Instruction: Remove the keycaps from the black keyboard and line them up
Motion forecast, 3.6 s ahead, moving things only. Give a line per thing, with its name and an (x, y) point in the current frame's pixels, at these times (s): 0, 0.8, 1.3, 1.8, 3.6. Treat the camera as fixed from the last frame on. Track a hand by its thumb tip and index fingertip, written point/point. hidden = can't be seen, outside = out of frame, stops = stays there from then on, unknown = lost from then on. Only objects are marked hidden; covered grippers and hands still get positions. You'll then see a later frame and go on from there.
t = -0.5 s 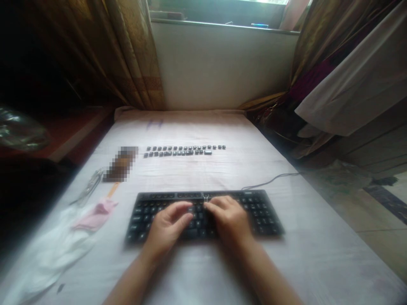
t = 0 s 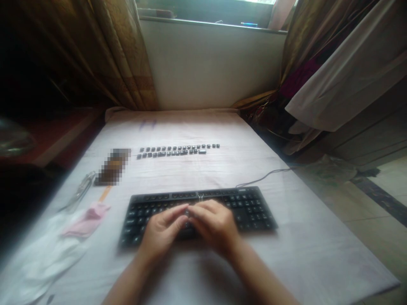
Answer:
wire keycap puller: (200, 202) (201, 210) stops
small black keycap: (188, 213) (201, 194) (213, 153) stops
left hand: (185, 217)/(187, 207) (165, 206)/(164, 194) (125, 196)/(127, 190) unknown
right hand: (192, 215)/(187, 211) (206, 195)/(201, 191) (216, 156)/(213, 153) (211, 153)/(208, 150) (213, 205)/(200, 203)

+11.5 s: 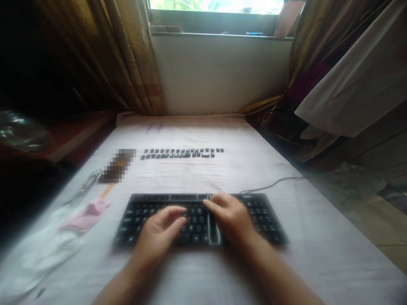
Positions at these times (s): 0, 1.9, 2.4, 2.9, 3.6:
right hand: (212, 204)/(205, 201) (220, 156)/(219, 153) (219, 156)/(218, 153) (224, 161)/(220, 159) (209, 203)/(206, 207)

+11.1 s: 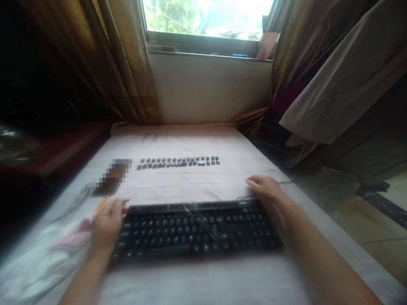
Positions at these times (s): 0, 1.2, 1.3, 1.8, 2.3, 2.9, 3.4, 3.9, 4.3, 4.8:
black keyboard: (196, 230) (205, 229) (208, 232) (217, 236) stops
wire keycap puller: (205, 223) (211, 208) (214, 205) (191, 204) (177, 220) (172, 225) (164, 235) (172, 230) (179, 215) (173, 220)
wide black keycap: hidden hidden hidden (137, 232) (137, 232) (137, 232) (137, 232) (137, 232) (139, 225) (138, 226)
left hand: (118, 201)/(125, 201) (116, 203)/(133, 205) (120, 205)/(137, 205) (128, 222)/(137, 211) (131, 226)/(141, 211) (130, 227)/(140, 212) (130, 227)/(141, 211) (130, 228)/(141, 212) (131, 226)/(141, 212) (130, 235)/(135, 220)
right hand: (248, 181)/(245, 183) (214, 233)/(208, 233) (205, 229)/(203, 230) (160, 221)/(169, 215) (143, 230)/(150, 223) (141, 229)/(141, 226) (135, 233)/(132, 233) (137, 230)/(135, 230) (146, 218)/(146, 215) (144, 220)/(142, 216)

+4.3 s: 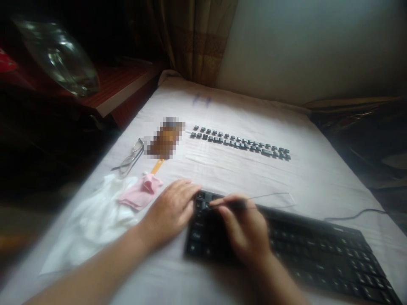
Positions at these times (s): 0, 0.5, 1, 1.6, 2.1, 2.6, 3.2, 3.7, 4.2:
wire keycap puller: (237, 204) (234, 208) (236, 211) (256, 207) (307, 237) (309, 238) (306, 237) (292, 229) (279, 229)
wide black keycap: (204, 205) (205, 207) (205, 205) (196, 198) (191, 141) (189, 138) (189, 139) (193, 141) (193, 141)
left hand: (191, 202)/(201, 188) (201, 217)/(206, 202) (196, 209)/(203, 202) (194, 201)/(198, 196) (189, 143)/(189, 139) (188, 138)/(189, 136) (186, 140)/(189, 137) (195, 156)/(197, 152) (196, 193)/(200, 193)
right hand: (222, 205)/(223, 202) (222, 208)/(222, 204) (224, 212)/(219, 205) (247, 207)/(241, 202) (294, 231)/(291, 228) (294, 234)/(296, 232) (290, 232)/(290, 228) (283, 225)/(278, 220) (265, 225)/(260, 217)

